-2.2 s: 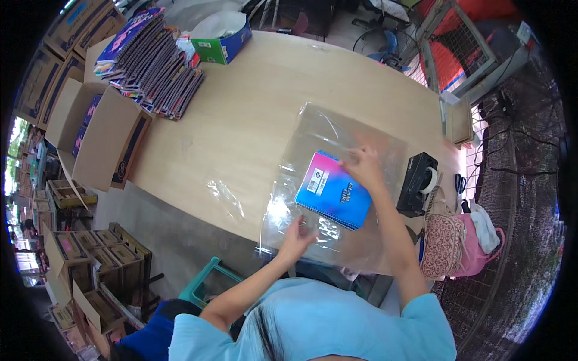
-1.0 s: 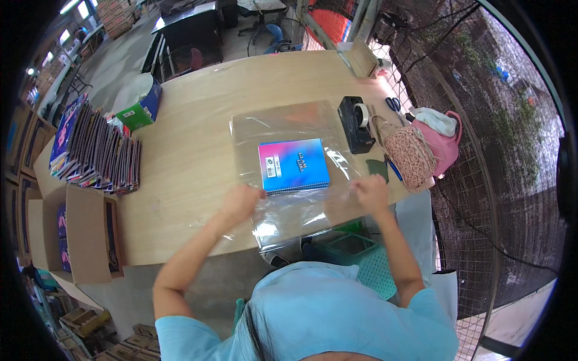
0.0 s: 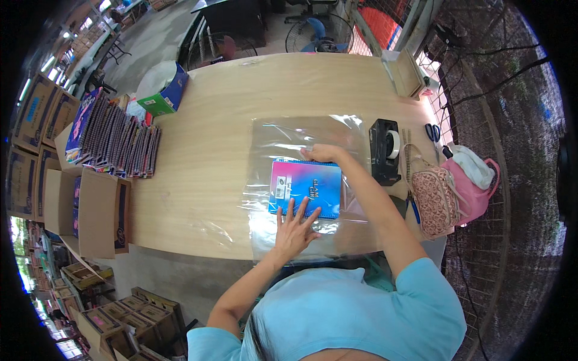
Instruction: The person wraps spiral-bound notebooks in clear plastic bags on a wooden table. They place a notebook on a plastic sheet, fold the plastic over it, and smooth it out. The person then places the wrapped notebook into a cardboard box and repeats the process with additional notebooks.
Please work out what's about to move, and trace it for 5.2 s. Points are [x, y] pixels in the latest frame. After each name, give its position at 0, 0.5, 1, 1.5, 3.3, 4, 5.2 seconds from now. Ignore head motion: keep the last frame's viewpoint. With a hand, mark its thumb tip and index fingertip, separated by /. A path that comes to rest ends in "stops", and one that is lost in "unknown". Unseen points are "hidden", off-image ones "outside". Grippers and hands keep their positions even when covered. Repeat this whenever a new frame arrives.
clear plastic sheet: [305, 171] [306, 175] [304, 178] [301, 189] stops
left hand: [320, 235]/[319, 210] [317, 242]/[321, 218] [317, 227]/[315, 203] [319, 230]/[320, 206] [298, 220]/[296, 197] [297, 222]/[295, 198] [298, 216]/[294, 192]
right hand: [299, 152]/[313, 160] [311, 134]/[316, 131] [317, 137]/[314, 133] [307, 181]/[304, 175] [307, 221]/[303, 194] [398, 173]/[399, 175] [309, 201]/[332, 169]

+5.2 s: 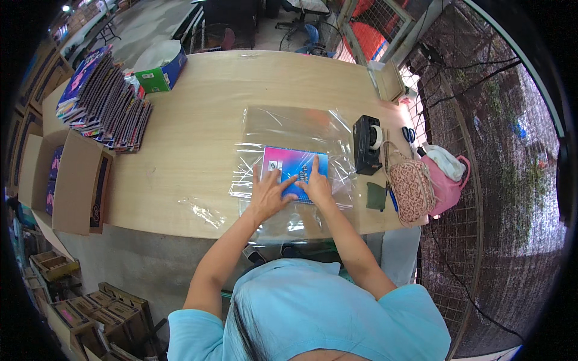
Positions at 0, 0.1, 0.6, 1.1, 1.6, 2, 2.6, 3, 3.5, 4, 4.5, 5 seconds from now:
stack of spiral notebooks: [294, 174] [294, 175] [294, 177] [302, 181] [307, 185] [309, 185] [300, 180] [306, 183] [307, 178] [305, 179] [304, 184] [308, 184]
clear plastic sheet: [294, 175] [294, 175] [294, 177] [302, 181] [308, 184] [309, 185] [300, 180] [305, 183] [305, 178] [304, 179] [303, 184] [308, 184]
left hand: [288, 197]/[285, 174] [264, 185]/[256, 165] [291, 197]/[275, 183] [297, 203]/[260, 181] [286, 216]/[292, 187] [274, 225]/[312, 193] [282, 221]/[308, 187] [285, 218]/[302, 188] [282, 216]/[298, 187] [282, 217]/[300, 185] [308, 197]/[315, 176] [295, 180]/[282, 147]
right hand: [296, 185]/[320, 156] [297, 185]/[319, 155] [290, 165]/[297, 138] [314, 201]/[341, 162] [363, 180]/[363, 170] [333, 181]/[333, 174] [301, 184]/[309, 131] [308, 149]/[322, 125] [373, 157]/[374, 161] [358, 166]/[359, 152] [307, 172]/[321, 133] [340, 181]/[348, 163]

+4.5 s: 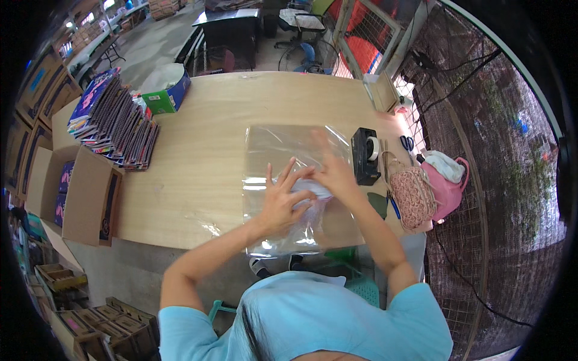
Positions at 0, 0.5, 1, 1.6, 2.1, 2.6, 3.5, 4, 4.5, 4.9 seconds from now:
left hand: [308, 207]/[313, 186] [293, 189]/[280, 160] [296, 192]/[286, 181] [294, 196]/[297, 189] [299, 200]/[305, 174] [297, 202]/[299, 176] [314, 201]/[310, 172] [291, 217]/[259, 174] [261, 187]/[257, 168] [264, 219]/[288, 203]
right hand: [306, 184]/[318, 146] [337, 189]/[344, 172] [321, 187]/[323, 180] [312, 206]/[308, 203] [313, 212]/[305, 206] [373, 168]/[372, 172] [294, 222]/[297, 227] [317, 217]/[322, 195] [330, 216]/[334, 200] [347, 218]/[346, 201]

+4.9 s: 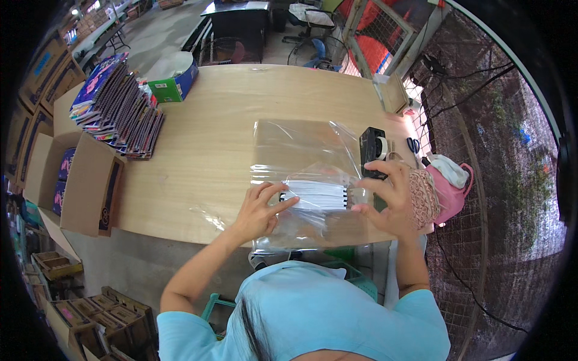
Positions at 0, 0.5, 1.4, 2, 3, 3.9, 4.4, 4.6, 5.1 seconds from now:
stack of spiral notebooks: [313, 198] [312, 197] [312, 192] [314, 193] [314, 194] [313, 196] [312, 191] [311, 191] [311, 186]
clear plastic sheet: [313, 198] [312, 197] [311, 189] [314, 193] [314, 194] [313, 194] [312, 191] [311, 191] [311, 186]
left hand: [271, 215]/[297, 200] [273, 214]/[316, 205] [302, 232]/[309, 197] [289, 233]/[311, 201] [319, 205]/[320, 200] [299, 210]/[298, 191] [303, 189]/[295, 183] [304, 180]/[297, 169] [299, 184]/[300, 180]
right hand: [359, 217]/[359, 200] [344, 193]/[345, 191] [305, 188]/[319, 142] [381, 160]/[379, 169] [327, 184]/[343, 147] [329, 205]/[340, 195] [323, 184]/[330, 181] [320, 179]/[327, 167] [318, 190]/[315, 185]

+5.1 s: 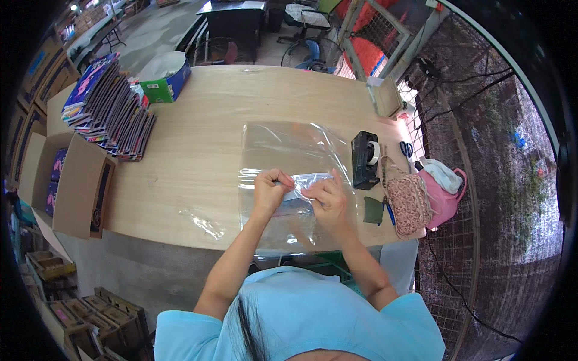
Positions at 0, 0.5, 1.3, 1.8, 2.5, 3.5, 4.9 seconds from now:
stack of spiral notebooks: [302, 191] [304, 194] [302, 193] [307, 194] [262, 200] [54, 193] [47, 197]
clear plastic sheet: [302, 191] [304, 194] [302, 193] [307, 194] [262, 200] [54, 193] [47, 197]
left hand: [289, 189]/[290, 185] [290, 203]/[303, 169] [292, 208]/[298, 177] [295, 208]/[305, 177] [264, 238]/[227, 188] [63, 216]/[56, 209] [82, 71]/[87, 77]
right hand: [308, 196]/[305, 191] [306, 214]/[302, 206] [368, 181]/[369, 183] [315, 209]/[313, 216] [297, 199]/[280, 199] [59, 190]/[46, 171] [105, 72]/[109, 73]

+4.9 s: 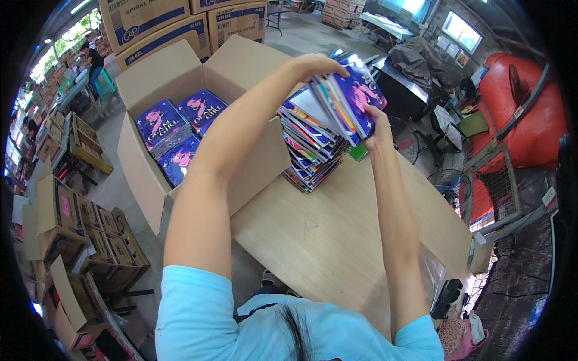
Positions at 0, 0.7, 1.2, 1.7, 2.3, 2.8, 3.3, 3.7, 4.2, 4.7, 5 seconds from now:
stack of spiral notebooks: [350, 97] [392, 117] [426, 179] [417, 315] [424, 307] [418, 311] [410, 303] [408, 296] stops
clear plastic sheet: [420, 280] [420, 280] [420, 280] [420, 280] [420, 280] [420, 280] [420, 280] [420, 280] [411, 300] [416, 306] [418, 309]
left hand: [351, 76]/[337, 80] [378, 77]/[379, 82] [380, 158]/[416, 101] [412, 317]/[419, 288] [416, 318]/[419, 283] [412, 319]/[411, 289] [389, 305]/[389, 306] [387, 297]/[392, 299] [376, 333]/[378, 331] [387, 330]/[390, 325] [398, 319]/[403, 317]
right hand: [363, 102]/[357, 101] [407, 139]/[399, 124] [425, 212]/[412, 188] [424, 325]/[430, 311] [427, 312]/[435, 301] [419, 320]/[425, 308] [415, 283]/[415, 282] [408, 279]/[412, 279] [409, 324]/[413, 317] [386, 342]/[397, 329] [401, 334]/[417, 321]

